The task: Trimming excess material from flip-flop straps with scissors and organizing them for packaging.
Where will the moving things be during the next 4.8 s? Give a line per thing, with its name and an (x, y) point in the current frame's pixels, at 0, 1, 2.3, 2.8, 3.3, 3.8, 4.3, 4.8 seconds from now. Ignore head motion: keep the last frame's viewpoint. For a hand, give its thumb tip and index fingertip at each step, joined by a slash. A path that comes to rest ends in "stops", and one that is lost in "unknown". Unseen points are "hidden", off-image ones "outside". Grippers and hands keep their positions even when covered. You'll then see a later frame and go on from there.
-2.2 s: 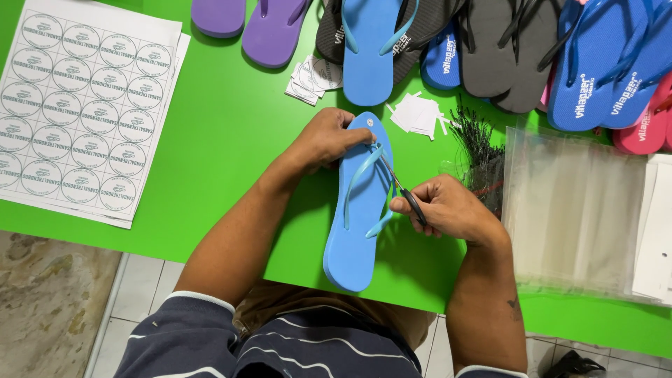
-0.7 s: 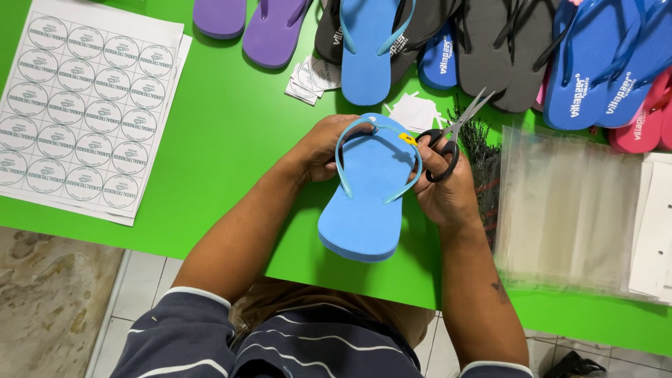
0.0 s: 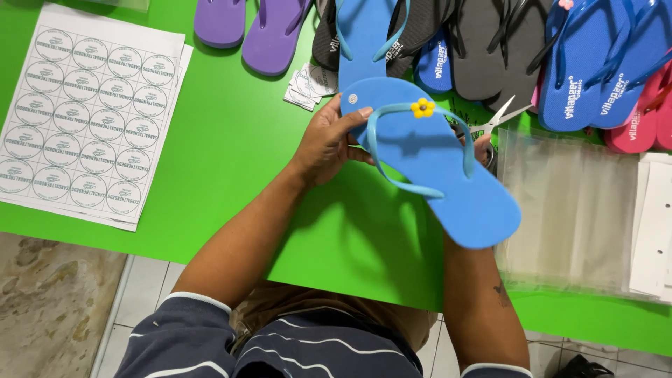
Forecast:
light blue flip-flop with yellow flower: (430, 160) (430, 73) (476, 114) (483, 114) (485, 154) (494, 94) (490, 105) (485, 132)
black-handled scissors: (485, 129) (392, 167) (384, 174) (392, 173) (395, 176) (398, 173) stops
left hand: (371, 112)/(370, 102) (353, 95)/(357, 82) (380, 113)/(380, 124) (385, 126)/(363, 94) (384, 127)/(386, 116) (380, 129)/(382, 127) (381, 131)/(384, 127) (383, 134)/(385, 131)
right hand: (464, 148)/(435, 149) (374, 176)/(391, 189) (363, 180)/(386, 186) (370, 183)/(394, 186) (375, 184)/(394, 184) (385, 184)/(394, 191) (381, 187)/(410, 178) (385, 189)/(406, 170)

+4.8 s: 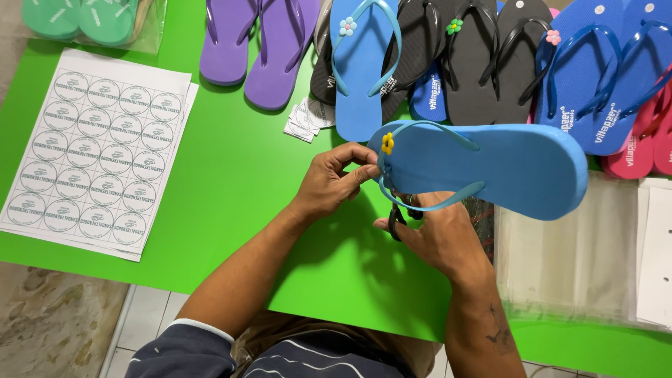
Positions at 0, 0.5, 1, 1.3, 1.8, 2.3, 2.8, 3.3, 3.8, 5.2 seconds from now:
light blue flip-flop with yellow flower: (475, 166) (476, 168) (474, 173) (473, 169) (466, 149) (471, 146) (470, 150) (469, 122) (468, 125) (394, 103)
black-handled scissors: (396, 206) (394, 202) (400, 204) (401, 202) (397, 196) (396, 198) (398, 197) (396, 199) (399, 197) (450, 179)
left hand: (377, 167)/(378, 164) (376, 167)/(377, 164) (377, 165)/(377, 160) (375, 162)/(375, 158) (372, 158)/(372, 155) (372, 159)/(372, 155) (373, 159)/(373, 154) (373, 158)/(374, 152) (372, 157)/(373, 152) (380, 168)/(374, 167)
right hand: (380, 220)/(400, 201) (379, 220)/(397, 200) (382, 224)/(413, 209) (386, 222)/(420, 216) (385, 215)/(417, 212) (375, 219)/(405, 207) (385, 216)/(415, 211) (378, 218)/(404, 211) (385, 211)/(412, 210) (404, 186)/(432, 179)

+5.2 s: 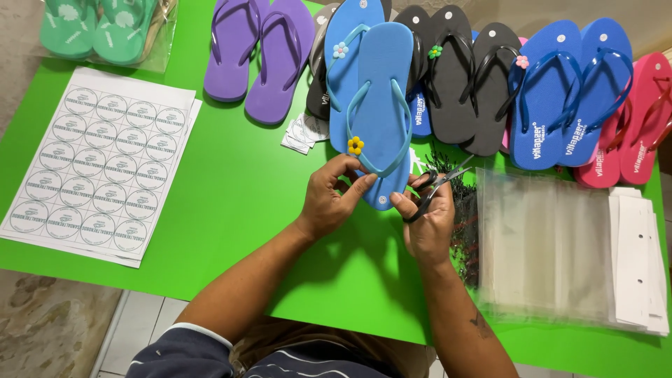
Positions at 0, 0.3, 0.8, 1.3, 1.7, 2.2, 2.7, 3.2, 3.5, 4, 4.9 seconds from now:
light blue flip-flop with yellow flower: (383, 116) (388, 110) (356, 133) (357, 135) (349, 156) (341, 154) (342, 159) (349, 150) (352, 148) (341, 162) (374, 176)
black-handled scissors: (436, 185) (435, 184) (443, 182) (448, 180) (444, 179) (462, 187) (466, 190) (468, 189) (468, 189) (463, 191) (490, 192)
left hand: (371, 174)/(366, 173) (379, 187)/(375, 183) (316, 137)/(321, 133) (319, 139)/(322, 129) (313, 135)/(333, 122) (311, 134)/(322, 126) (313, 148)/(317, 139) (337, 147)/(332, 156) (356, 166)/(344, 161) (368, 179)/(362, 180) (383, 212)/(371, 188)
right hand: (394, 192)/(420, 185) (390, 195)/(413, 188) (402, 194)/(414, 184) (410, 194)/(418, 183) (407, 198)/(413, 185) (433, 186)/(418, 175) (437, 185)/(429, 180) (431, 177)/(434, 179) (433, 175)/(437, 178) (422, 180)/(428, 180) (457, 174)/(460, 170)

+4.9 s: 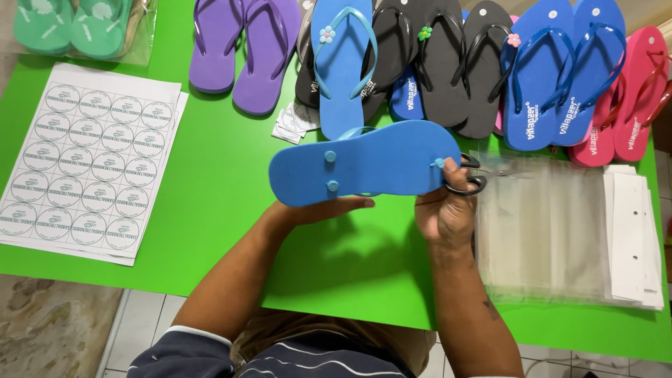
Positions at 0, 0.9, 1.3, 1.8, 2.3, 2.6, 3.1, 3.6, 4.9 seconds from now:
light blue flip-flop with yellow flower: (365, 164) (350, 185) (323, 170) (327, 196) (329, 197) (329, 196) (329, 196) (332, 187) (337, 164)
black-handled scissors: (483, 174) (436, 164) (389, 197) (378, 200) (381, 202) (381, 201) (383, 201) (371, 194) (408, 165)
left hand: (375, 200)/(363, 176) (359, 159)/(357, 139) (330, 179)/(323, 144) (349, 172)/(342, 160) (353, 171)/(346, 157) (354, 172)/(347, 158) (354, 174)/(345, 160) (351, 156)/(341, 145) (296, 117)/(300, 119)
right hand: (449, 157)/(452, 154) (402, 174)/(406, 181) (373, 218)/(388, 205) (368, 226)/(381, 226) (377, 224)/(386, 233) (382, 222)/(389, 235) (379, 220)/(392, 232) (366, 212)/(362, 227) (384, 178)/(380, 176)

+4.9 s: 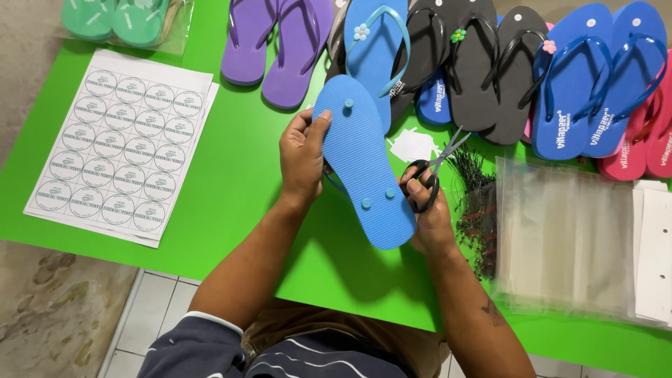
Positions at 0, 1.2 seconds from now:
light blue flip-flop with yellow flower: (363, 162) (350, 145)
black-handled scissors: (435, 167) (442, 183)
left hand: (327, 113)/(329, 116) (317, 102)/(315, 107)
right hand: (410, 179)/(404, 177) (390, 190)/(415, 172)

